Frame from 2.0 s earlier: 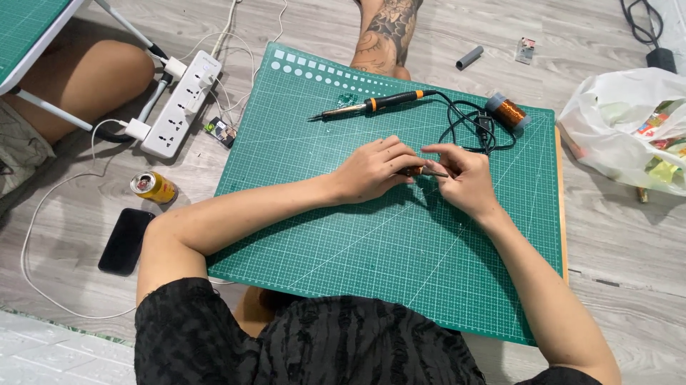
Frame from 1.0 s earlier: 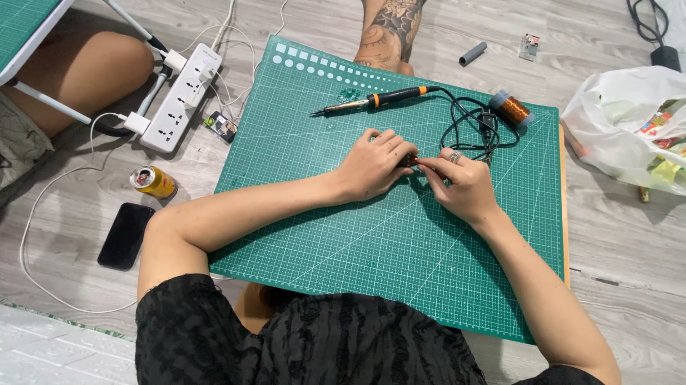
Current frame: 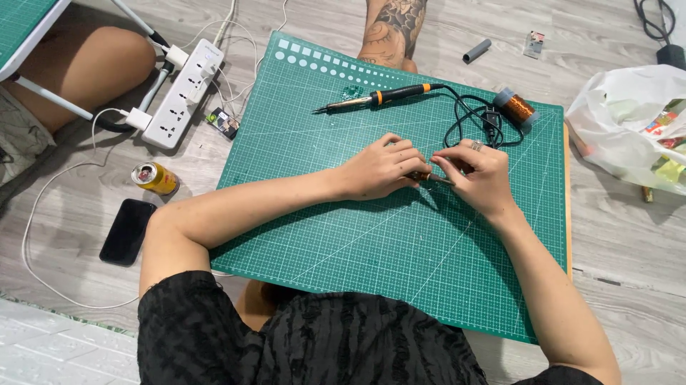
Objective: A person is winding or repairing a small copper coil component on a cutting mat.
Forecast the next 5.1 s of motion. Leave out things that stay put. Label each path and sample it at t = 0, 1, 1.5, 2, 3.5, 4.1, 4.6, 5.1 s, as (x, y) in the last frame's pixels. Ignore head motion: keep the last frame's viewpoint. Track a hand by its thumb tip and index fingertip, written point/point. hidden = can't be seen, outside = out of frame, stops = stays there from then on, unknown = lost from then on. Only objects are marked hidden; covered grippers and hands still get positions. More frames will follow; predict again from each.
dark-handled tool wound with copper wire: (421, 175) (415, 153) (410, 137) (410, 134) (404, 121) (402, 122) (402, 120) (413, 146)
left hand: (425, 185)/(426, 169) (417, 161)/(417, 146) (410, 142)/(414, 133) (412, 139)/(412, 128) (394, 118)/(403, 116) (401, 125)/(404, 116) (400, 123)/(400, 116) (412, 144)/(415, 140)
right hand: (438, 155)/(437, 156) (427, 163)/(426, 167) (425, 161)/(416, 162) (429, 160)/(424, 163) (429, 172)/(416, 176) (423, 179)/(409, 186) (436, 170)/(424, 177) (443, 167)/(433, 166)

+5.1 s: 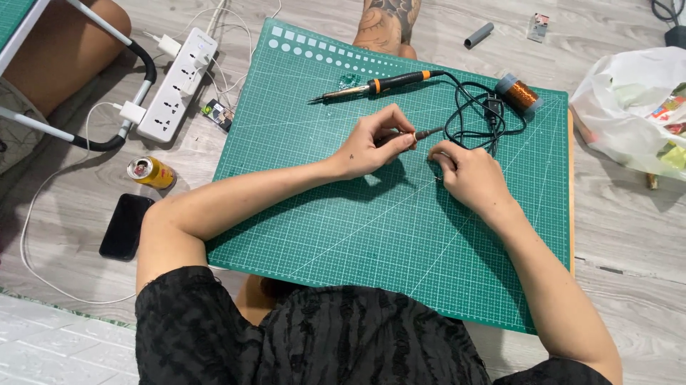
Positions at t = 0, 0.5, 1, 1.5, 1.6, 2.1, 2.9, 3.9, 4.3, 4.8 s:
dark-handled tool wound with copper wire: (412, 137) (412, 175) (413, 185) (414, 171) (414, 164) (415, 165) (414, 183) (413, 154) (414, 147) (419, 153)
left hand: (411, 135)/(414, 131) (418, 177)/(420, 170) (414, 186)/(421, 182) (416, 169)/(424, 166) (414, 160)/(422, 156) (414, 160)/(418, 157) (417, 188)/(418, 184) (415, 156)/(411, 152) (418, 155)/(417, 146) (421, 158)/(419, 151)
right hand: (444, 159)/(434, 158) (450, 136)/(447, 142) (452, 136)/(453, 144) (460, 131)/(468, 120) (464, 129)/(470, 117) (474, 122)/(469, 121) (474, 126)/(462, 121) (431, 163)/(424, 164) (435, 160)/(425, 158) (432, 163)/(424, 158)

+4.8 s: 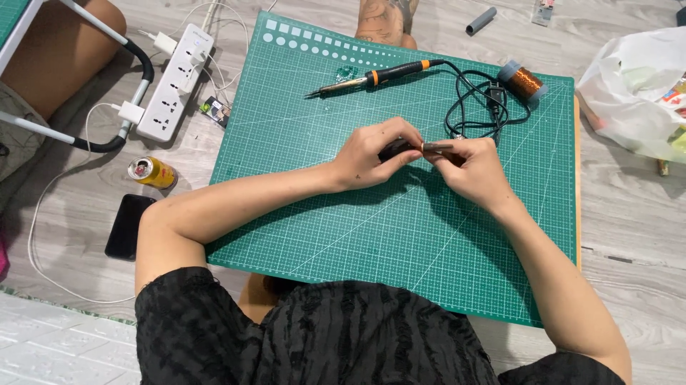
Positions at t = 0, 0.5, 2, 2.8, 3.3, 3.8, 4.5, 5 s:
dark-handled tool wound with copper wire: (418, 147) (417, 178) (419, 153) (417, 181) (420, 171) (414, 152) (408, 125) (407, 135)
left hand: (419, 152)/(418, 145) (418, 184)/(416, 174) (422, 163)/(420, 148) (424, 189)/(423, 178) (421, 182)/(426, 149) (422, 161)/(419, 150) (409, 124)/(413, 119) (418, 145)/(414, 130)
right hand: (432, 156)/(424, 152) (434, 149)/(439, 156) (434, 155)/(423, 152) (440, 138)/(445, 148) (448, 139)/(446, 149) (451, 135)/(445, 144) (446, 143)/(429, 144) (440, 149)/(420, 152)

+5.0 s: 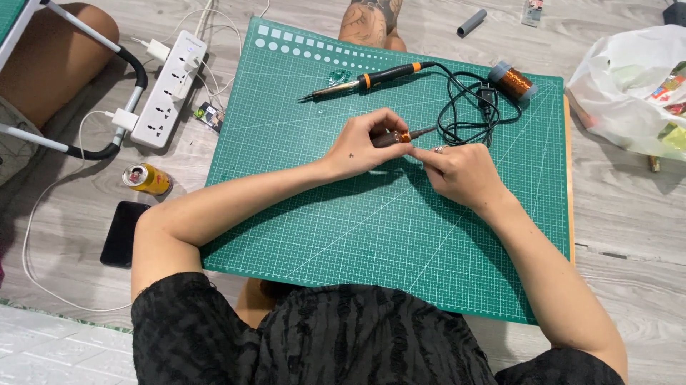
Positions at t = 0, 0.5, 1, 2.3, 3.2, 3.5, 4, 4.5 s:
dark-handled tool wound with copper wire: (401, 136) (397, 128) (400, 130) (408, 176) (406, 168) (406, 155) (406, 147) (392, 115)
left hand: (412, 145)/(409, 131) (404, 133)/(401, 123) (405, 136)/(404, 125) (411, 181)/(417, 157) (411, 175)/(409, 165) (410, 159)/(411, 149) (410, 149)/(413, 140) (398, 117)/(397, 112)
right hand: (434, 150)/(415, 153) (429, 145)/(440, 125) (416, 146)/(433, 112) (424, 154)/(425, 151) (431, 135)/(446, 153) (449, 129)/(448, 147) (463, 118)/(458, 134) (447, 133)/(444, 146)

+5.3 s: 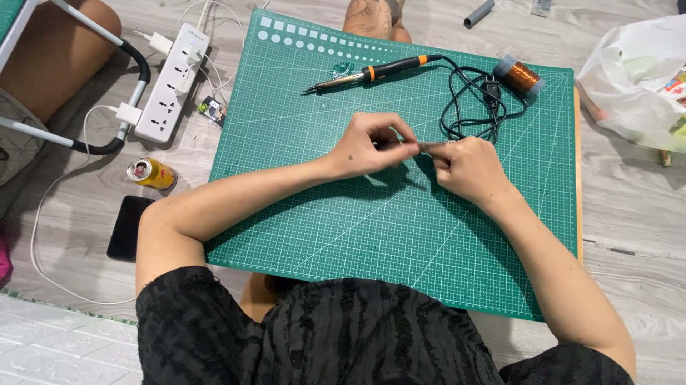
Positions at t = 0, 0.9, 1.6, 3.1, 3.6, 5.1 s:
dark-handled tool wound with copper wire: (411, 144) (412, 172) (402, 114) (405, 123) (409, 138) (411, 163)
left hand: (415, 146)/(415, 141) (415, 181)/(414, 165) (405, 123)/(405, 110) (412, 131)/(412, 105) (411, 143)/(414, 122) (412, 167)/(416, 160)
right hand: (442, 153)/(429, 157) (427, 143)/(470, 163) (433, 145)/(437, 157) (417, 181)/(412, 161) (430, 163)/(416, 151) (428, 148)/(423, 147)

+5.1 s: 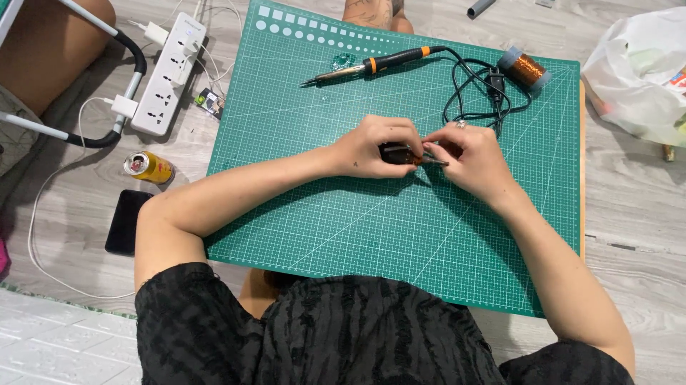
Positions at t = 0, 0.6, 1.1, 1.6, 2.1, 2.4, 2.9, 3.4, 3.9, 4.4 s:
dark-handled tool wound with copper wire: (414, 158) (415, 148) (414, 146) (413, 144) (411, 139) (408, 128) (412, 151) (411, 143) (411, 133) (413, 160)
left hand: (415, 162)/(419, 155) (425, 155)/(416, 145) (420, 150)/(416, 138) (418, 148)/(412, 137) (415, 144)/(411, 134) (413, 134)/(415, 123) (417, 157)/(419, 147) (416, 149)/(419, 132) (417, 136)/(418, 129) (417, 165)/(420, 155)

